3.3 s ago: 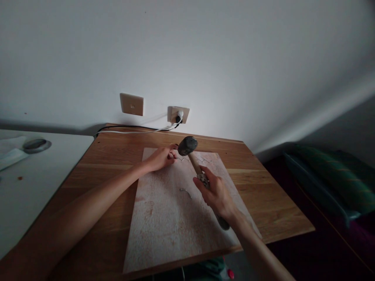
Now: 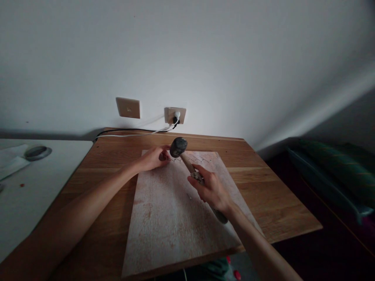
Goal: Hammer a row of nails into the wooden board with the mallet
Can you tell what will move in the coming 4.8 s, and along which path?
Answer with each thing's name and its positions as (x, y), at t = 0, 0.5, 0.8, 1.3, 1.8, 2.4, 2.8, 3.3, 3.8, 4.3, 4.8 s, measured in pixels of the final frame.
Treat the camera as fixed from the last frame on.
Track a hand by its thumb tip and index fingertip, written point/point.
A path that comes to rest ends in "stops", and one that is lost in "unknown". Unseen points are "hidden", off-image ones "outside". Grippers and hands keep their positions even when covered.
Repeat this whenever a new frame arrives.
rubber mallet: (192, 170) (191, 174) (191, 173) (213, 190) (210, 189) (212, 189) (212, 189) (191, 175) (184, 174) (200, 186) (259, 183)
small metal nail: (189, 196) (189, 196) (189, 196) (189, 196) (181, 168) (162, 158) stops
left hand: (167, 162)/(172, 157) (167, 161)/(171, 154) (168, 162)/(172, 154) (186, 183)/(188, 186) (178, 169)/(181, 171) (160, 159)/(162, 160) (160, 160)/(164, 161) (161, 160)/(165, 154) (160, 162)/(163, 150) (163, 165)/(163, 152) (162, 161)/(164, 155)
right hand: (189, 177)/(188, 167) (186, 180)/(183, 173) (186, 180)/(184, 172) (210, 196)/(207, 187) (211, 195)/(207, 187) (210, 195)/(207, 186) (210, 196)/(207, 188) (186, 181)/(185, 173) (178, 180)/(175, 177) (190, 186)/(192, 175) (197, 219)/(190, 214)

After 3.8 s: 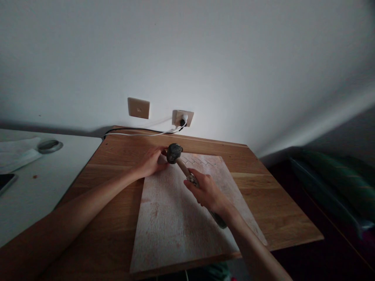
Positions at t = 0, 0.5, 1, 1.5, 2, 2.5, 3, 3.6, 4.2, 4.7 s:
rubber mallet: (189, 176) (204, 189) (263, 189) stops
pale wooden board: (190, 205) (190, 205) (190, 205) (190, 205) (232, 190) (254, 186) (255, 187) (255, 187) (250, 187) (245, 189)
left hand: (167, 162)/(170, 151) (170, 166)/(170, 153) (169, 161)/(171, 156) (160, 146)/(159, 146) (163, 151)/(162, 148) (169, 162)/(169, 161) (168, 161)/(168, 161) (169, 161)/(168, 160) (214, 156)/(212, 151) (212, 153)/(209, 147)
right hand: (186, 181)/(183, 179) (198, 187)/(199, 178) (204, 220)/(195, 215) (203, 242)/(204, 211) (244, 219)/(239, 200) (271, 208)/(265, 199) (199, 208)/(190, 207) (276, 221)/(272, 211) (301, 215)/(300, 211) (299, 215)/(298, 212)

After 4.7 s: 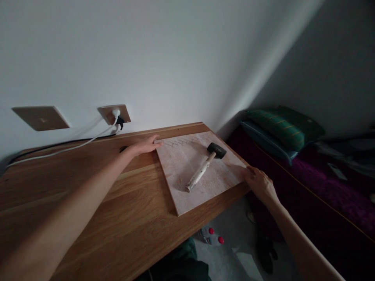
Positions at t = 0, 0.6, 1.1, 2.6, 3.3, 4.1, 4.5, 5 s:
pale wooden board: (198, 167) (131, 213) (123, 218) stops
left hand: (162, 143)/(161, 138) (88, 162)/(88, 162) (102, 166)/(101, 164) (103, 170)/(103, 164) stops
right hand: (243, 172)/(245, 168) (210, 196)/(207, 194) (179, 173)/(178, 171) (172, 247)/(162, 236) (170, 249)/(160, 235) (170, 248)/(160, 233) (167, 252)/(157, 234) (166, 261)/(155, 235)

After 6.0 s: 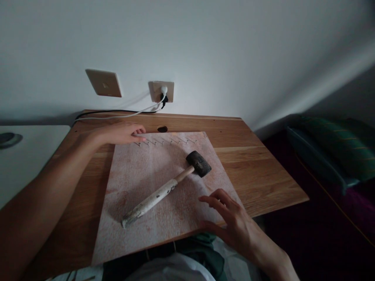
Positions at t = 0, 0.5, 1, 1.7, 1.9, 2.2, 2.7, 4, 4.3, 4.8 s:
left hand: (146, 140)/(144, 135) (146, 140)/(145, 136) (145, 139)/(144, 135) (146, 140)/(144, 135) (146, 140)/(146, 135) (148, 138)/(148, 134) (139, 146)/(142, 145) (137, 145)/(142, 146) (137, 145)/(139, 145) (151, 152)/(152, 154)
right hand: (202, 223)/(196, 202) (209, 224)/(202, 201) (201, 221)/(193, 206) (201, 232)/(194, 207) (202, 219)/(196, 203) (221, 185)/(217, 193) (197, 137)/(196, 138) (188, 139)/(187, 142) (187, 139)/(189, 141) (189, 142)/(188, 143)

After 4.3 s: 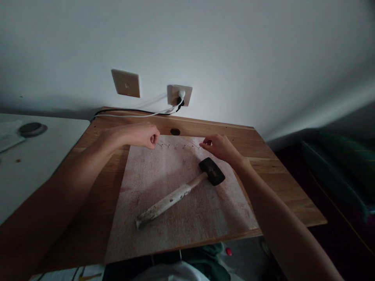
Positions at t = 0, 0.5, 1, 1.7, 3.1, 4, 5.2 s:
left hand: (152, 145)/(154, 146) (166, 154)/(166, 156) (167, 148)/(167, 149) (159, 143)/(161, 147) (165, 146)/(167, 147) (173, 143)/(168, 145) (173, 153)/(164, 151)
right hand: (201, 144)/(203, 147) (202, 147)/(201, 148) (197, 153)/(194, 155) unknown

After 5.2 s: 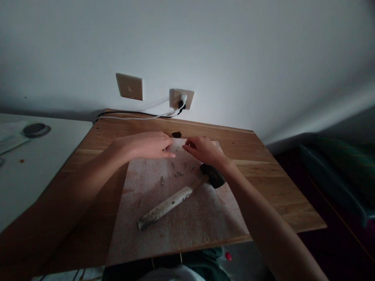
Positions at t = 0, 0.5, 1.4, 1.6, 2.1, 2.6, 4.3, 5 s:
rubber mallet: (187, 192) (187, 192) (187, 192) (187, 192) (215, 209) (230, 215) (189, 204) (189, 204)
pale wooden board: (179, 193) (179, 193) (179, 193) (179, 193) (179, 193) (179, 193) (172, 194) (99, 193)
bunch of small metal nails: (179, 171) (179, 171) (179, 171) (179, 174) hidden hidden (173, 177) (173, 177)
left hand: (175, 156)/(166, 154) (170, 151)/(165, 149) (157, 176)/(162, 171) (159, 175)/(166, 173) (188, 192)/(196, 167) (190, 179)/(207, 177) (108, 197)/(109, 188) (10, 178)/(17, 179)
right hand: (184, 146)/(186, 150) (180, 148)/(177, 149) (188, 158)/(183, 160) (189, 180)/(185, 179) (215, 202)/(202, 201) (233, 217)/(219, 205) unknown

